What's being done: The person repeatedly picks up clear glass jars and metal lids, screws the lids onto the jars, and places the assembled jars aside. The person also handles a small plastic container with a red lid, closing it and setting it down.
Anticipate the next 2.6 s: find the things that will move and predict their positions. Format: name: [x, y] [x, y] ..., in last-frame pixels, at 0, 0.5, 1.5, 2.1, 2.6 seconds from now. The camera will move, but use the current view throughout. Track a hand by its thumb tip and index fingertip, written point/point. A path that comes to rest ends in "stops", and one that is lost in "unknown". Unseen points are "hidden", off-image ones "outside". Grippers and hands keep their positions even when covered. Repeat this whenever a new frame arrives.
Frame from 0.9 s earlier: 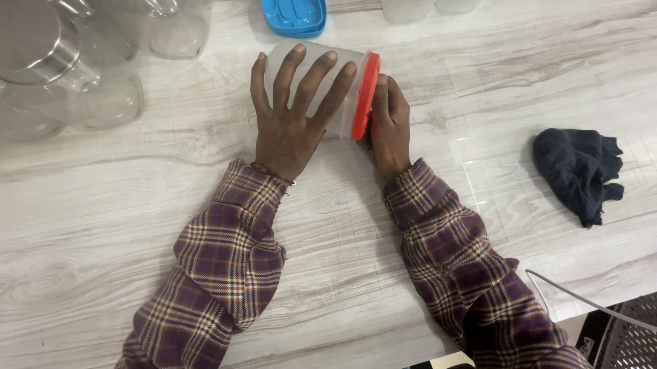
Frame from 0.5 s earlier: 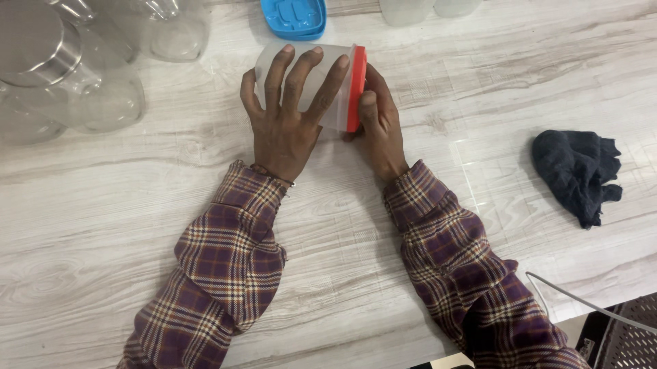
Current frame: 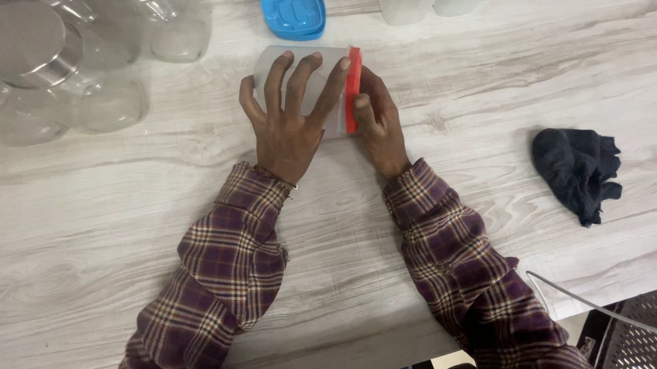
translucent plastic container with red lid: [308, 90] [317, 84] [259, 75] [161, 44] [148, 40]
left hand: [310, 94]/[339, 70] [327, 106]/[325, 56] [297, 95]/[213, 55] [221, 45]/[130, 35] [196, 55]/[152, 24]
right hand: [359, 98]/[353, 63] [332, 120]/[361, 57] [327, 118]/[358, 64] [333, 114]/[336, 85] [332, 111]/[332, 91]

